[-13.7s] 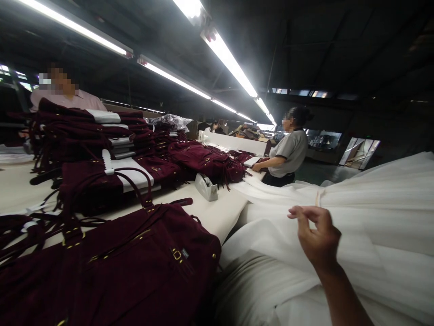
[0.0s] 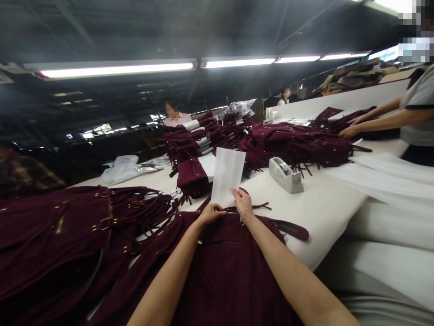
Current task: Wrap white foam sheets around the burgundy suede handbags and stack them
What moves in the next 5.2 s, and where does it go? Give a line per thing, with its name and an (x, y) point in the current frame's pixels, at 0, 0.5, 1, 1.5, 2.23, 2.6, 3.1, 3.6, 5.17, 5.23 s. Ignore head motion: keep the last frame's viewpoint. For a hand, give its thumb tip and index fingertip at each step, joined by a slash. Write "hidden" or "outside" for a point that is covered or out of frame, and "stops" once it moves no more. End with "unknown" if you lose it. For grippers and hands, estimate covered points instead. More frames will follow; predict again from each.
burgundy suede handbag: (217, 267) (213, 274) (212, 311) outside (217, 295) (215, 295) (220, 282) (225, 274) (211, 254) (210, 256)
white foam strip: (227, 177) (230, 177) (196, 226) outside stops
left hand: (228, 214)/(222, 214) (207, 203)/(205, 205) (187, 203)/(185, 204) (138, 280)/(139, 272) (144, 298)/(143, 282) outside/(127, 307) outside/(184, 313) (170, 325)/outside (178, 276)/(173, 272) (186, 276)/(185, 262)
right hand: (233, 188)/(231, 193) (234, 188)/(232, 190) (220, 225)/(223, 229) (269, 307)/(255, 292) (269, 231)/(269, 213) (280, 234)/(277, 225) outside/(268, 274) (291, 315)/(286, 284) (250, 226)/(250, 222) (249, 226)/(249, 223)

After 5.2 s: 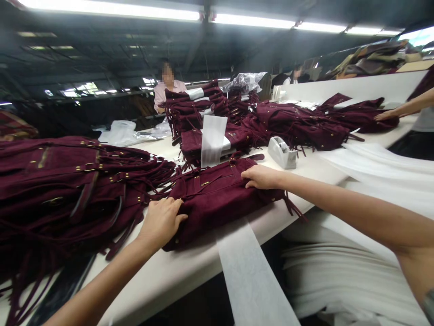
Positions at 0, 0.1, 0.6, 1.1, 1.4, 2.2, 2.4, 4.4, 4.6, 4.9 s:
burgundy suede handbag: (217, 199) (216, 200) (218, 201) (225, 194) (218, 194) (214, 204) (213, 204) hidden (196, 196) (196, 196)
left hand: (188, 214)/(184, 212) (195, 214)/(193, 207) (207, 216)/(205, 216) (204, 203)/(202, 202) (198, 211)/(206, 208) (202, 237)/(216, 223) (205, 230)/(219, 214) unknown
right hand: (248, 186)/(248, 184) (247, 187)/(247, 184) (255, 212)/(253, 196) (246, 183)/(245, 176) (250, 181)/(243, 183) (280, 190)/(285, 181) (276, 191)/(280, 185) unknown

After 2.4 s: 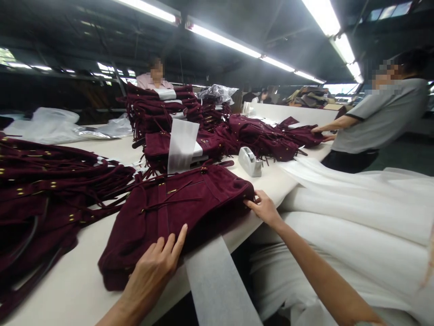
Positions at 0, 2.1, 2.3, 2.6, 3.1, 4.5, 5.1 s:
burgundy suede handbag: (180, 217) hidden (159, 209) (159, 209) (202, 212) (211, 211) (208, 206)

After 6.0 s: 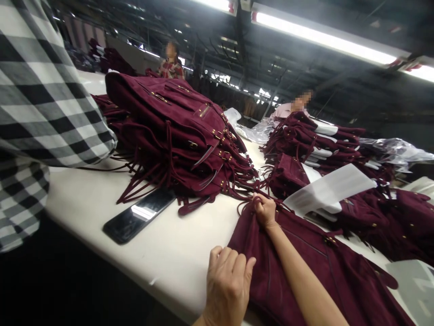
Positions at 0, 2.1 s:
burgundy suede handbag: (309, 276) (279, 250)
left hand: (248, 256)/(248, 267) (310, 230)/(304, 227)
right hand: (254, 196)/(250, 202) (258, 255)/(258, 246)

